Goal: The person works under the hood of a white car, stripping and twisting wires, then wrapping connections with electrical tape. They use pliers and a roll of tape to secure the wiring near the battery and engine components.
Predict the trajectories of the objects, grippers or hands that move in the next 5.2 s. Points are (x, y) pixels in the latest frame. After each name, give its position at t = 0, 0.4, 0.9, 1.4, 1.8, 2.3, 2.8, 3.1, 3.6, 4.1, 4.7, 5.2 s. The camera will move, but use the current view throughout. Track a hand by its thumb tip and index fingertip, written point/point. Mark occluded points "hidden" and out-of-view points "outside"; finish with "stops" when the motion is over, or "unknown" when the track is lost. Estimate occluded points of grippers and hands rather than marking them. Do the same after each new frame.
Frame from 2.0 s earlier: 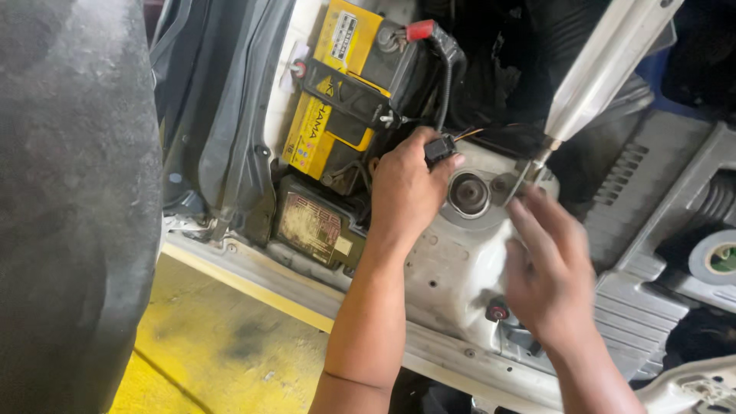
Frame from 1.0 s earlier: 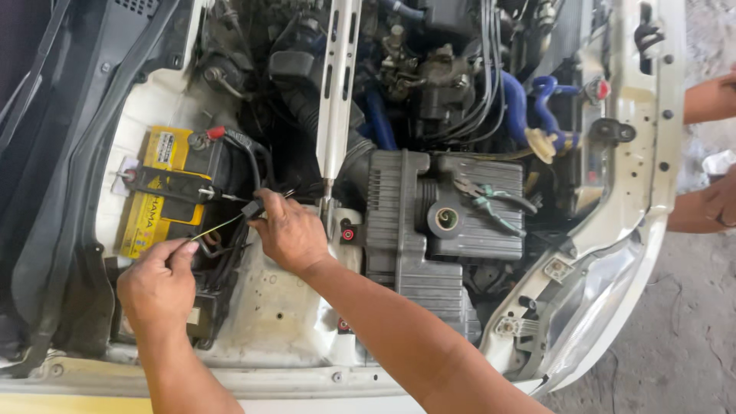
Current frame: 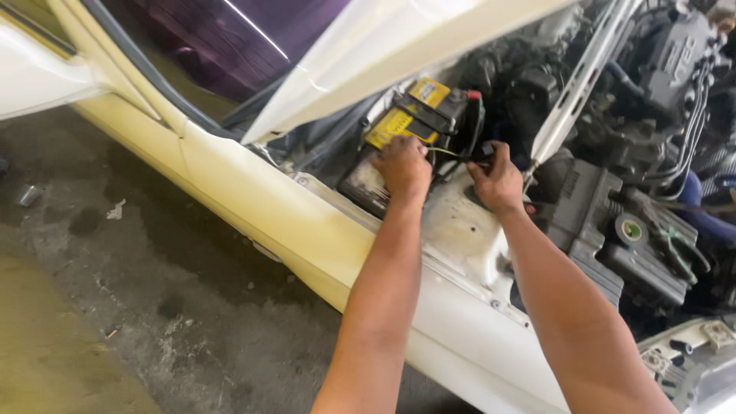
black connector with green-yellow wire: (469, 155) (433, 145) (431, 156) (428, 145) (426, 146) (421, 143) (428, 143) (436, 140) (441, 143) (442, 140) (446, 141) (440, 146)
left hand: (419, 151)/(416, 148) (394, 133)/(388, 131) (392, 144)/(385, 144) (394, 134)/(387, 134) (391, 140)/(385, 140) (386, 138)/(379, 136) (395, 136)/(387, 134) (399, 132)/(393, 135) (405, 133)/(399, 133) (408, 132)/(402, 133) (415, 122)/(411, 125) (406, 130)/(397, 125)
right hand: (470, 165)/(489, 144) (482, 190)/(507, 160) (550, 271)/(573, 256) (544, 264)/(558, 248) (529, 254)/(546, 237) (528, 252)/(540, 232) (540, 256)/(551, 234) (546, 252)/(555, 231) (554, 253)/(563, 235) (555, 252)/(558, 240) (555, 251)/(554, 243) (560, 251)/(561, 240)

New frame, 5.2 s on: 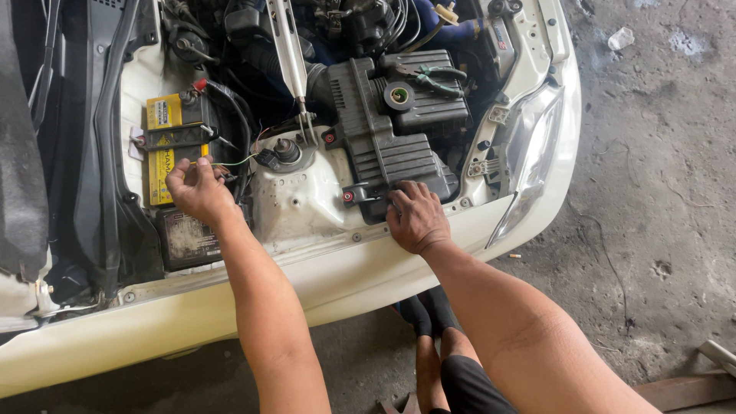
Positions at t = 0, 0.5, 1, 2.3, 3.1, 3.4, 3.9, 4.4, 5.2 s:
black connector with green-yellow wire: (250, 158) (248, 158) (246, 161) (239, 168) (230, 180) (232, 184) (233, 185) (234, 182) (235, 170)
left hand: (202, 161)/(190, 161) (203, 162)/(193, 159) (204, 167)/(182, 165) (192, 180)/(184, 172) (183, 199)/(176, 190) (185, 201)/(180, 193) (186, 202)/(181, 193) (185, 198)/(180, 191) (185, 179)/(177, 175)
right hand: (391, 209)/(390, 197) (391, 211)/(390, 196) (387, 213)/(385, 194) (396, 210)/(393, 185) (465, 98)/(470, 102) (459, 92)/(463, 93) (463, 100)/(463, 105) (456, 108)/(459, 112) (457, 111)/(457, 108)

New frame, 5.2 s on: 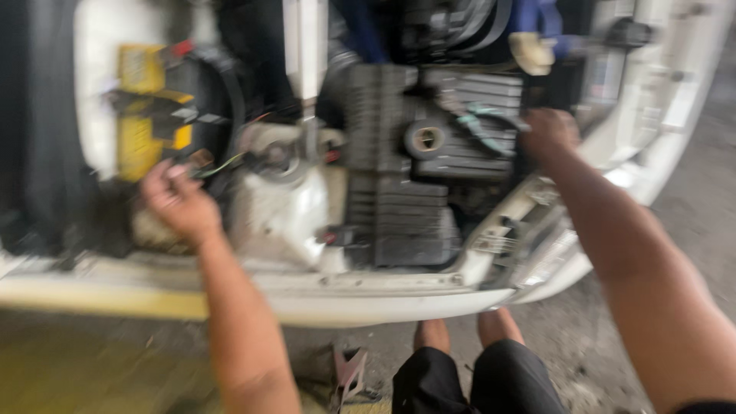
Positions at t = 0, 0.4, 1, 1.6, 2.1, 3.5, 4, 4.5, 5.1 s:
left hand: (172, 169)/(164, 162) (183, 173)/(166, 166) (187, 176)/(180, 178) (180, 183)/(172, 189) (182, 189)/(172, 195) (182, 180)/(176, 185) (180, 181)/(176, 182) (178, 180)/(172, 182) (167, 172)/(163, 174)
right hand: (525, 134)/(527, 129) (532, 122)/(534, 126) (535, 122)/(535, 127) (524, 142)/(521, 143) (523, 145)/(520, 150) (529, 118)/(529, 124) (530, 118)/(531, 124) (528, 120)/(529, 127) (527, 132)/(527, 133)

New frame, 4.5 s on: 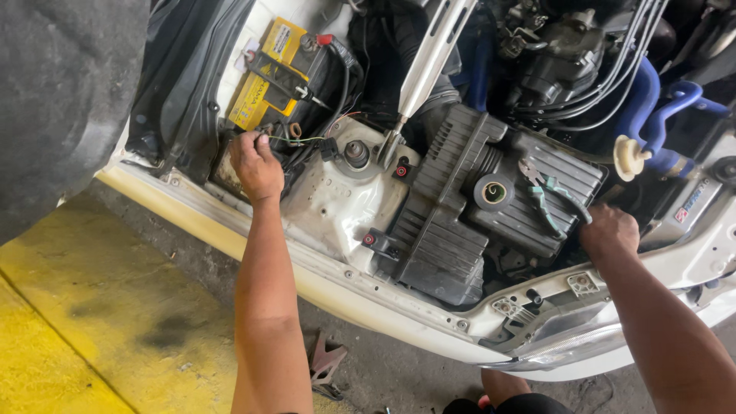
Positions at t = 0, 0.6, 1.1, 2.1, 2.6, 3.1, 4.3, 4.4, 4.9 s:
right hand: (590, 218)/(588, 225) (584, 229)/(584, 231) (581, 225)/(578, 227) (587, 224)/(585, 226) (591, 222)/(587, 224) (590, 221)/(589, 220) (598, 211)/(597, 214) stops

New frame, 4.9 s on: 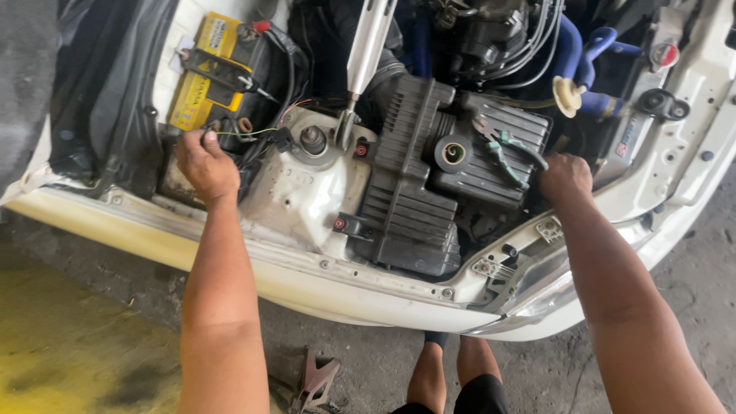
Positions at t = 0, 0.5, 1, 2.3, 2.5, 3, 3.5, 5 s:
pliers with teal handles: (503, 147) (503, 147) (503, 147) (503, 147) (503, 147) (487, 170) (362, 178) (362, 178)
right hand: (545, 170)/(546, 172) (543, 175)/(542, 178) (546, 173)/(543, 176) (556, 134)/(568, 135) (495, 176)/(522, 149) (480, 197)/(491, 187) (392, 174)/(403, 151) (215, 136)/(214, 131)

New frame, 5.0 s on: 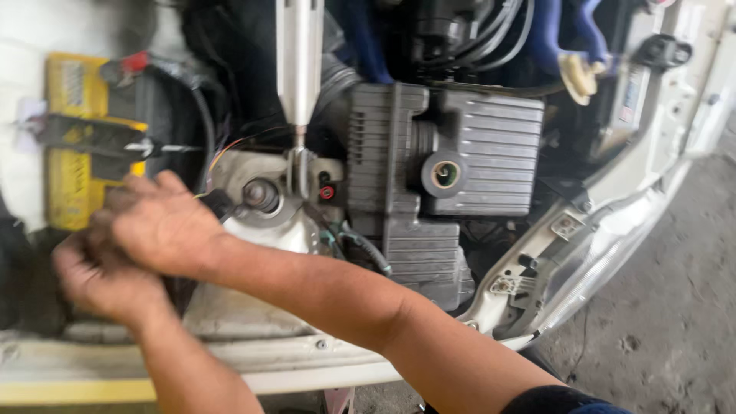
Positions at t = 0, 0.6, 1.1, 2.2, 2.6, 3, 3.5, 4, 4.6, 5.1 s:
black connector with green-yellow wire: (198, 198) (203, 198) (201, 195) (217, 193) (212, 194) (200, 194) (199, 198) (192, 196) (178, 192) (184, 190)
left hand: (105, 234)/(98, 233) (98, 233)/(97, 237) (81, 240)/(93, 236) (91, 221)/(88, 217) (102, 213)/(100, 219) (111, 213)/(102, 216) (113, 228)/(95, 227) (106, 222)/(106, 226) (108, 244)/(118, 227) (106, 221)/(122, 211)
right hand: (119, 243)/(115, 233) (132, 248)/(111, 234) (133, 246)/(127, 233) (131, 221)/(120, 206) (119, 228)/(115, 211) (183, 294)/(167, 269) (455, 256)/(454, 264) (547, 99)/(539, 96) (518, 80)/(511, 78) (519, 84)/(510, 82)

